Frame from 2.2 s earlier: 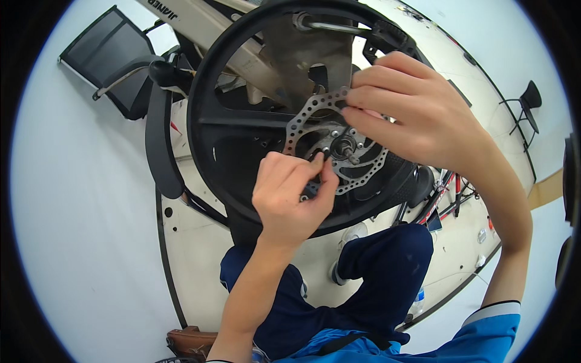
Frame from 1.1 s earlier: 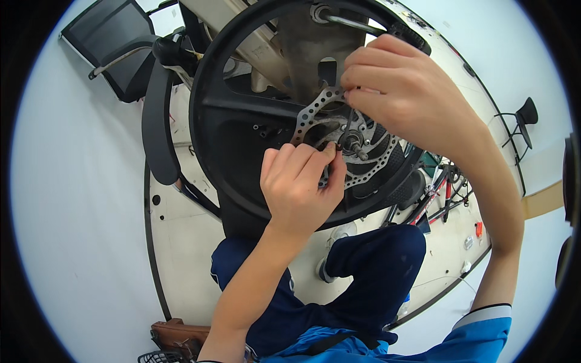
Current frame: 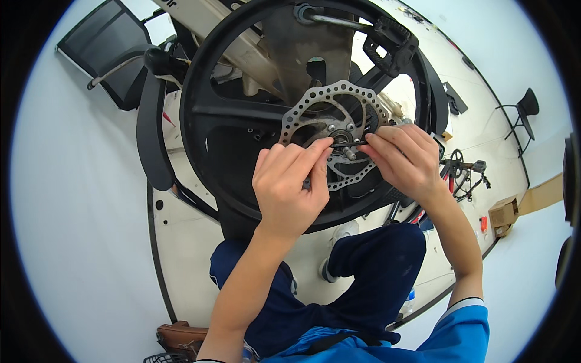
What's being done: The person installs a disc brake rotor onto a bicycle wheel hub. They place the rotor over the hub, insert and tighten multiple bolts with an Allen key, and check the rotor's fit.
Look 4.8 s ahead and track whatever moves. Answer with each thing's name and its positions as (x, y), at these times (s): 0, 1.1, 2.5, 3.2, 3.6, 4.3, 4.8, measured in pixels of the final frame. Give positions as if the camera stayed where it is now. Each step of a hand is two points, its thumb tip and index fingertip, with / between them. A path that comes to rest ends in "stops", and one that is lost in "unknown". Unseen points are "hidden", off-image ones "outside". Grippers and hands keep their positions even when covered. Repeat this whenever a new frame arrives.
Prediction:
black L-shaped Allen key: (350, 144) (331, 137) hidden (323, 137) (322, 119) (343, 134) (350, 142)
left hand: (324, 152)/(328, 141) (326, 154)/(290, 116) (325, 159)/(320, 147) (333, 156)/(325, 144) (335, 155)/(328, 144) (325, 153)/(324, 139) (324, 155)/(326, 148)
right hand: (365, 149)/(373, 138) (343, 26)/(369, 81) (242, 70)/(276, 112) (259, 83)/(281, 80) (336, 130)/(298, 87) (355, 134)/(365, 121) (379, 130)/(369, 118)

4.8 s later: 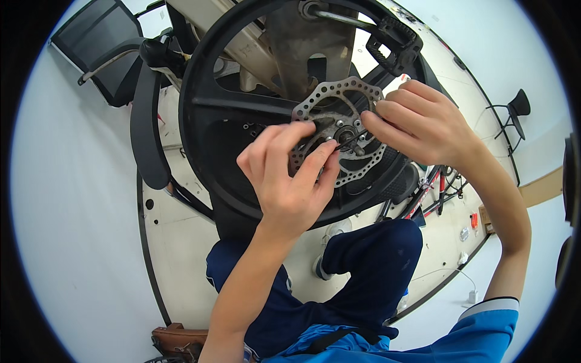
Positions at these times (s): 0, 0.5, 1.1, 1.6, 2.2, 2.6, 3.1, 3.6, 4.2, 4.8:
black L-shaped Allen key: (353, 139) (357, 150) (347, 130) (352, 119) (351, 138) (349, 144) (350, 137) (344, 138) (333, 124) (309, 133)
left hand: (327, 152)/(330, 144) (322, 158)/(330, 153) (322, 158)/(327, 155) (325, 151)/(325, 153) (321, 145)/(323, 145) (316, 149)/(320, 147) (316, 144)/(322, 137) (307, 144)/(316, 136) (312, 144)/(314, 137) (310, 142)/(310, 144)
right hand: (381, 127)/(373, 115) (386, 137)/(373, 122) (366, 108)/(350, 86) (366, 113)/(368, 90) (358, 135)/(369, 122) (369, 145)/(373, 136) (366, 137)/(370, 135) (377, 144)/(370, 138) (362, 118)/(353, 108) (299, 102)/(293, 96)

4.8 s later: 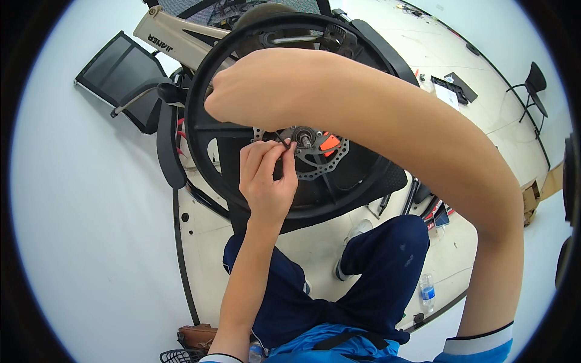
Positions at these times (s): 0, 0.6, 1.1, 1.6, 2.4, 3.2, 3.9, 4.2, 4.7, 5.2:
black L-shaped Allen key: (280, 139) (279, 135) (275, 115) (296, 121) (292, 118) (324, 128) (322, 139) (365, 119) (370, 102) (375, 99)
left hand: (288, 146)/(284, 148) (290, 141)/(287, 147) (291, 136)/(286, 144) (290, 144)/(286, 146) (292, 142)/(287, 133) (292, 146)/(294, 136) (294, 149)/(291, 140) (280, 130)/(263, 110) (295, 140)/(285, 135) (300, 136)/(296, 132)
right hand: (263, 116)/(258, 112) (279, 115)/(267, 110) (288, 119)/(275, 109) (302, 128)/(301, 108) (296, 127)/(294, 106) (338, 129)/(339, 116) (344, 137)/(339, 126) (366, 132)/(365, 127) (382, 130)/(376, 129) (388, 128)/(381, 125)

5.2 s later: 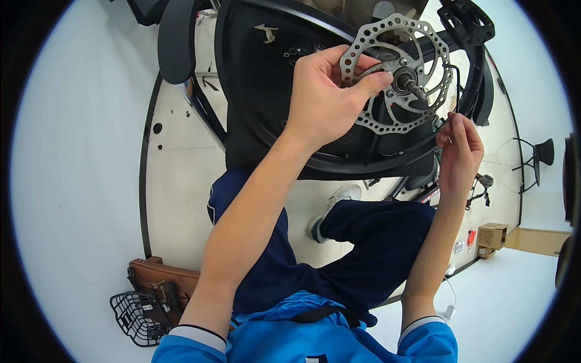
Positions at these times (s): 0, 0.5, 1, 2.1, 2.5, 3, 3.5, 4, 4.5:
black L-shaped Allen key: (458, 87) (470, 91) (461, 96) (444, 141) (441, 141) (429, 148) (424, 154) (422, 153) (431, 153)
left hand: (388, 78)/(380, 70) (341, 149)/(345, 149) (333, 154)/(332, 150) (385, 110)/(385, 102) (380, 110)/(385, 97) (379, 108)/(389, 99) (385, 115)/(399, 107) (383, 118)/(406, 106) (389, 114)/(399, 104)
right hand: (457, 120)/(448, 112) (467, 122)/(458, 114) (463, 125)/(452, 119) (416, 131)/(417, 122) (411, 126)/(414, 117) (402, 123)/(410, 117) (397, 121)/(411, 121) (397, 121)/(407, 129) (404, 110)/(413, 128)

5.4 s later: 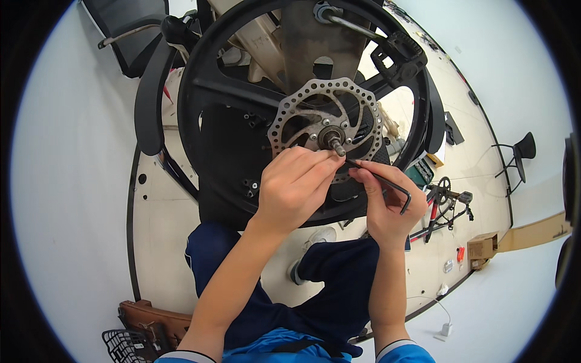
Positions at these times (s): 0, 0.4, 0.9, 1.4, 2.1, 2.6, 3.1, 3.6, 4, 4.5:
black L-shaped Allen key: (384, 180) (381, 184) (375, 181) (382, 184) (380, 181) (380, 181) (383, 182) (384, 184) (371, 182) (387, 178)
right hand: (357, 173)/(363, 162) (359, 172)/(361, 163) (352, 170)/(364, 169) (355, 169)/(364, 165) (351, 165)/(364, 172) (351, 163)/(363, 174) (349, 163)/(364, 174) (356, 174)/(364, 163) (346, 171)/(361, 159) (366, 170)/(370, 159)

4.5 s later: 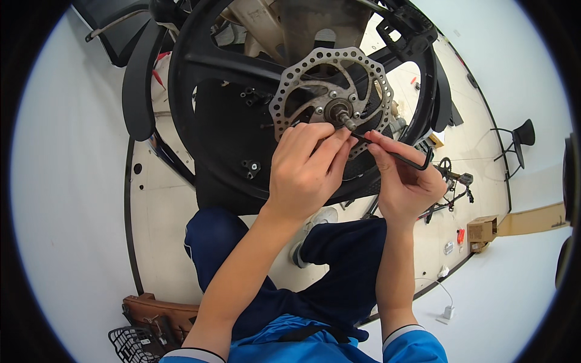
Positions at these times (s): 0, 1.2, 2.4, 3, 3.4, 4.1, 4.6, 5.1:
black L-shaped Allen key: (397, 156) (385, 172) (393, 153) (384, 164) (416, 141) (362, 140) (356, 142) (351, 142)
left hand: (347, 141)/(345, 130) (347, 144)/(351, 134) (346, 140)/(355, 129) (350, 139)/(352, 132) (351, 148)/(350, 136) (334, 147)/(341, 130) (337, 141)/(345, 127) (307, 125)/(301, 101)
right hand: (374, 147)/(379, 136) (364, 158)/(384, 141) (365, 145)/(377, 131) (355, 144)/(372, 137) (415, 141)/(424, 128) (363, 147)/(362, 140) (351, 149)/(348, 145) (344, 151)/(333, 157)

